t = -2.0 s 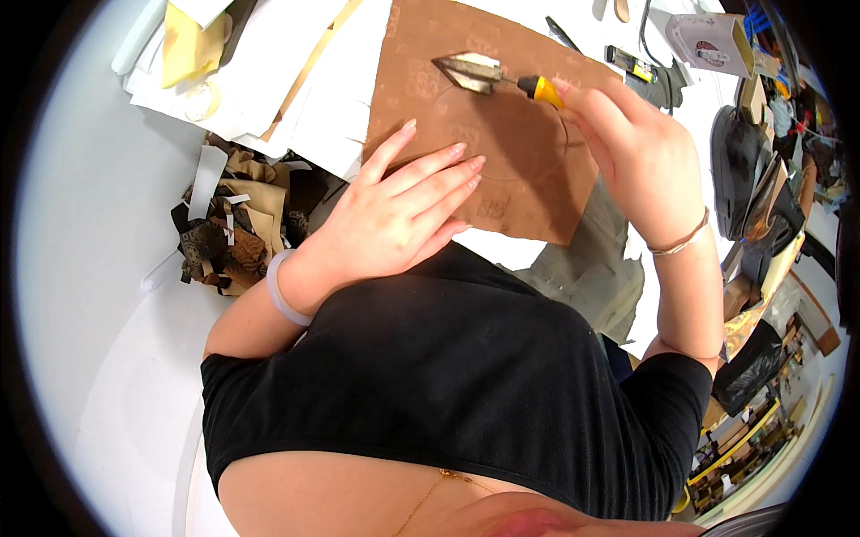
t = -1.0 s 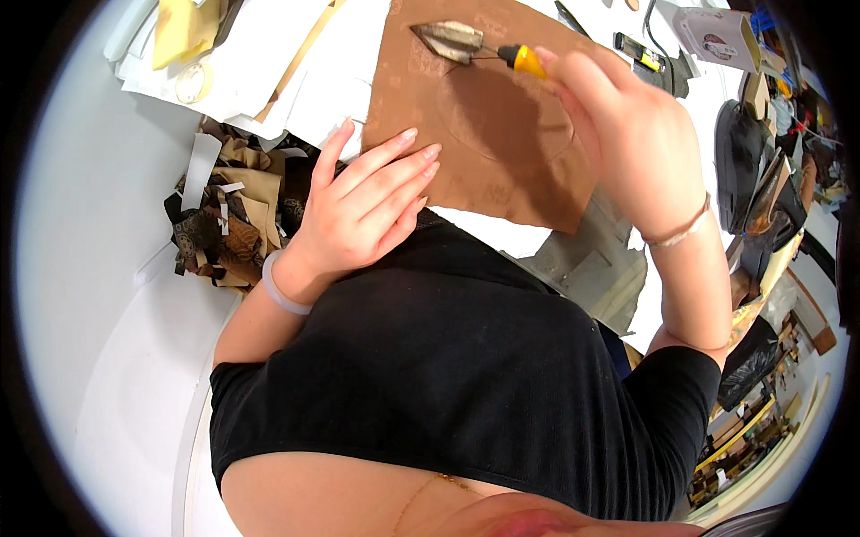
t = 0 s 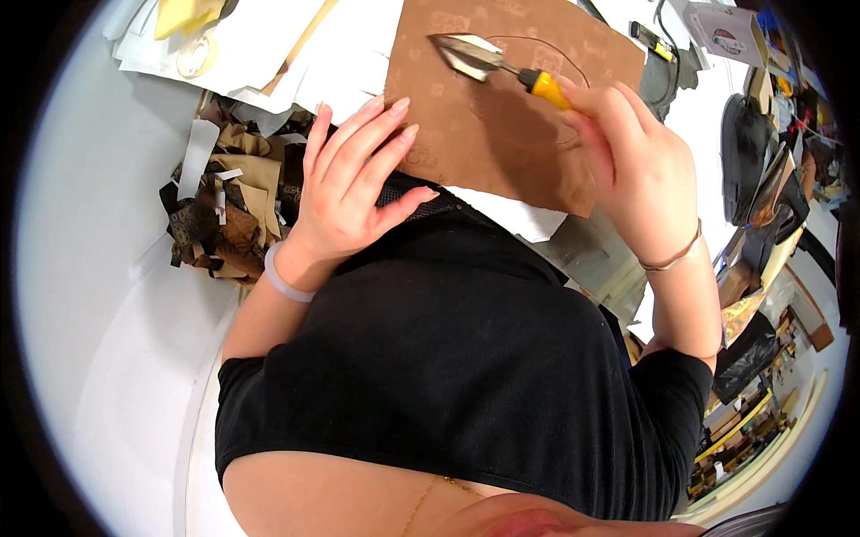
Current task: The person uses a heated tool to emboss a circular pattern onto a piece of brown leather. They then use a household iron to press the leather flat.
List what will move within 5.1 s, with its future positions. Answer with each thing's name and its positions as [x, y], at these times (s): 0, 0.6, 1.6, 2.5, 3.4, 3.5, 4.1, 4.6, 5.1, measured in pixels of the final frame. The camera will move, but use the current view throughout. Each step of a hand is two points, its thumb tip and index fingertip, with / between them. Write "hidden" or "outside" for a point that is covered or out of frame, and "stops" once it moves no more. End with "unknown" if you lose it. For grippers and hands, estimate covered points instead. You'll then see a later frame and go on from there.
mini heated iron with yellow handle: [528, 79] [521, 124] [563, 127] [554, 186] [586, 198] [587, 197] [591, 169] [586, 152] hidden
left hand: [424, 189]/[411, 129] [391, 183]/[371, 117] [371, 162]/[364, 109] [398, 152]/[415, 104] [391, 148]/[417, 109] [391, 148]/[417, 109] [391, 150]/[422, 112] [396, 147]/[421, 112] [398, 147]/[424, 114]
right hand: [575, 126]/[570, 101] [568, 169]/[557, 141] [603, 167]/[602, 153] [595, 221]/[594, 203] [621, 228]/[619, 210] [622, 227]/[621, 209] [628, 206]/[623, 184] [635, 175]/[625, 157] unknown

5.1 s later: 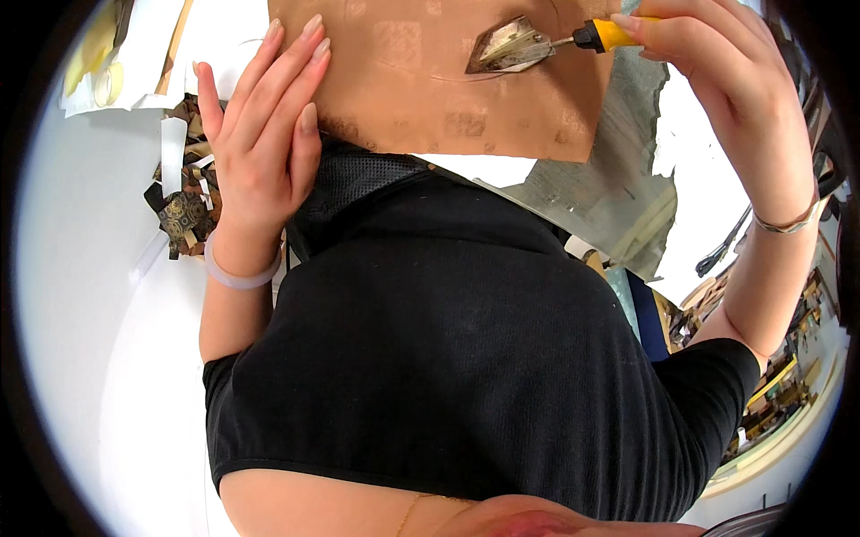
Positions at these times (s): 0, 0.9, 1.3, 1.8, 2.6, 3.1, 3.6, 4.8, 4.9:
mini heated iron with yellow handle: hidden hidden hidden hidden [601, 37] [584, 99] [574, 60] [655, 82] [653, 82]

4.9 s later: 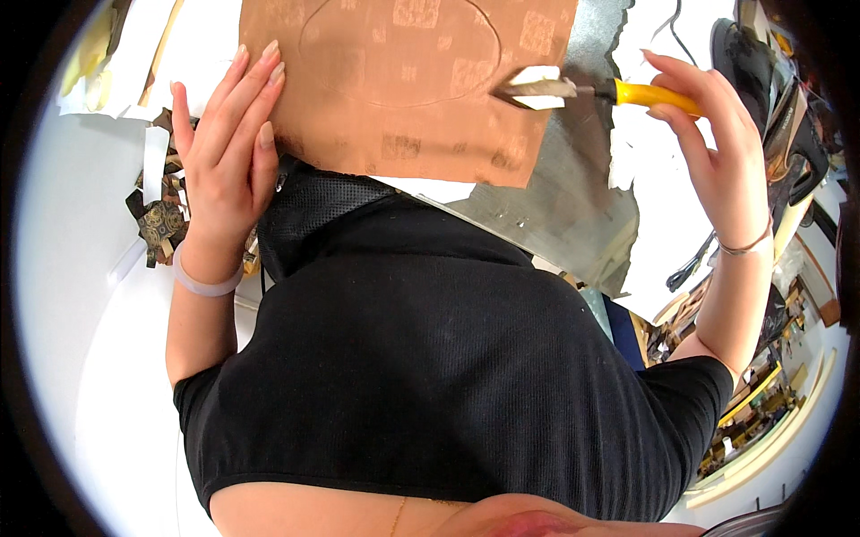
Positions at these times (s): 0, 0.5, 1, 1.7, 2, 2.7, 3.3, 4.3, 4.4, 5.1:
mini heated iron with yellow handle: [603, 91] [623, 32] outside hidden outside outside [410, 5] [425, 10] [429, 7] [420, 18]
left hand: [254, 122]/[280, 77] [252, 120]/[277, 75] outside unknown
right hand: [664, 103]/[644, 69] [695, 60]/[679, 32] outside [685, 142]/[723, 121] [606, 138]/[635, 114] [585, 116]/[577, 80] [549, 82]/[539, 45] stops

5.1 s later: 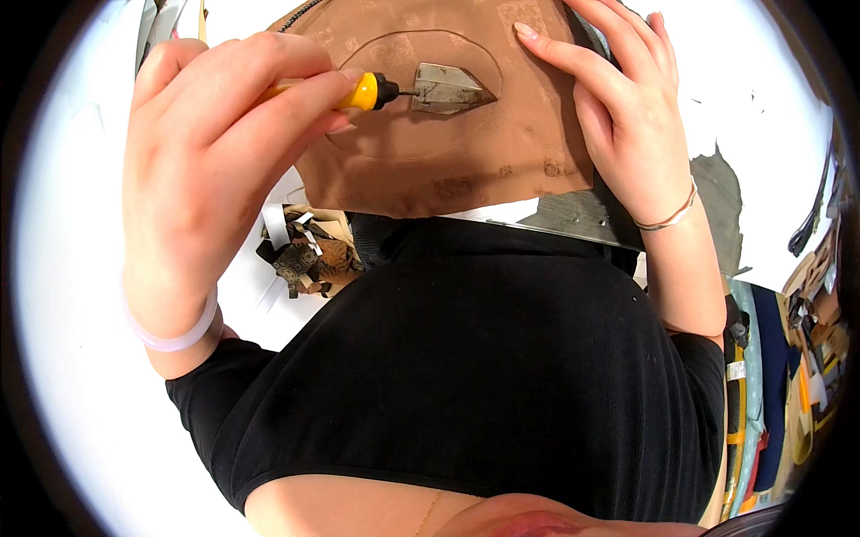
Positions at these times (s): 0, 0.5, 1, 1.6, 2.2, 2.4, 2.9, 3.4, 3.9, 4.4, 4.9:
mini heated iron with yellow handle: [386, 90] [386, 84] [374, 121] [392, 146] [393, 152] [390, 159] [390, 157] [400, 159] [376, 152] outside hidden
left hand: [315, 118]/[333, 76] [314, 116]/[333, 71] [313, 151]/[332, 109] [341, 190]/[345, 160] [346, 195]/[347, 169] [349, 195]/[346, 173] [348, 192]/[345, 171] [361, 196]/[357, 177] [336, 185]/[333, 158] unknown
right hand: [564, 66]/[539, 38] [563, 64]/[537, 34] [566, 65]/[537, 33] [570, 68]/[541, 33] [575, 65]/[541, 33] [576, 63]/[542, 32] [579, 65]/[542, 33] [578, 67]/[542, 32] [605, 58]/[580, 14] unknown

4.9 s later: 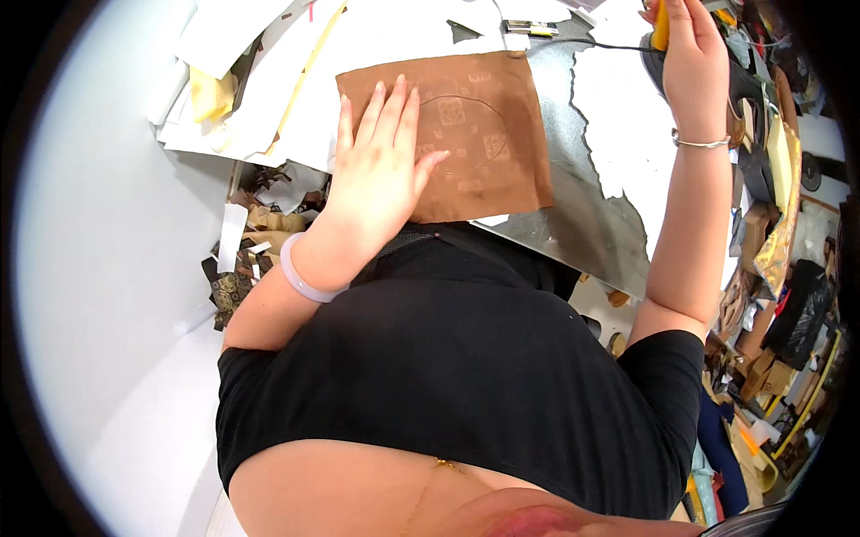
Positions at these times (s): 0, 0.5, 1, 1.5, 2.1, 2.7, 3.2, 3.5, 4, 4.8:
mini heated iron with yellow handle: [661, 24] [562, 25] [494, 84] [522, 86] [518, 104] [530, 137] [521, 141] [533, 152] [517, 162] [441, 74]
brown patterned leather piece: [446, 137] [430, 122] stops
left hand: [434, 149]/[410, 90] [394, 140]/[379, 77] [366, 159]/[350, 110] [363, 160]/[352, 115] [364, 161]/[358, 119] [361, 154]/[359, 117] [358, 154]/[363, 113] [355, 156]/[359, 115] [330, 174]/[333, 132] [383, 205]/[390, 172]
right hand: outside [590, 33]/[584, 17] [523, 95]/[532, 82] [548, 98]/[557, 90] [552, 114]/[564, 105] [563, 142]/[566, 129] [558, 145]/[556, 132] [566, 153]/[566, 138] [551, 165]/[552, 148] [471, 72]/[484, 63]

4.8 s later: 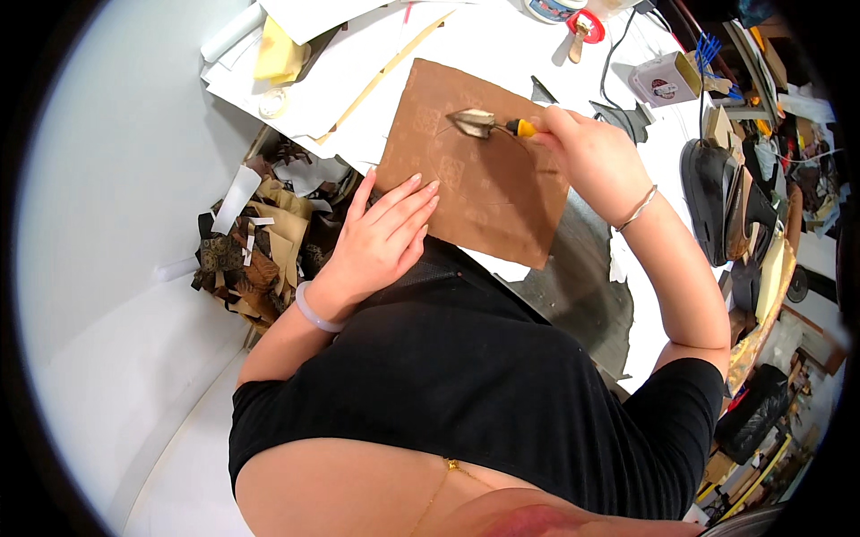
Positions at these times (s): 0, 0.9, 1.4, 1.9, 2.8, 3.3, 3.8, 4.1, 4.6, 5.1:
mini heated iron with yellow handle: [513, 128] [490, 96] [500, 100] [643, 70] hidden hidden hidden hidden [712, 79] hidden
brown patterned leather piece: [476, 162] [476, 162] [476, 162] [476, 162] [475, 161] [472, 162] [452, 186] [456, 184] [575, 202] [623, 260]
yellow and black utility knife: [611, 129] [611, 129] [611, 129] [611, 129] [611, 129] [611, 129] [611, 129] [611, 128] [596, 126] [575, 124]
left hand: [415, 230]/[433, 202] [415, 232]/[432, 207] [414, 232]/[432, 207] [384, 225]/[389, 195] [382, 188]/[387, 196] [352, 173]/[361, 172] [360, 189]/[375, 185] [368, 196]/[374, 188] [445, 211]/[457, 176] [610, 247]/[598, 240]
right hand: [542, 137]/[555, 132] [519, 109]/[531, 103] [526, 112]/[542, 106] [670, 93]/[675, 92] [672, 61]/[675, 53] [524, 207]/[532, 163] [524, 224]/[533, 183] [620, 140]/[626, 122] [692, 155]/[693, 141] [756, 219]/[756, 211]

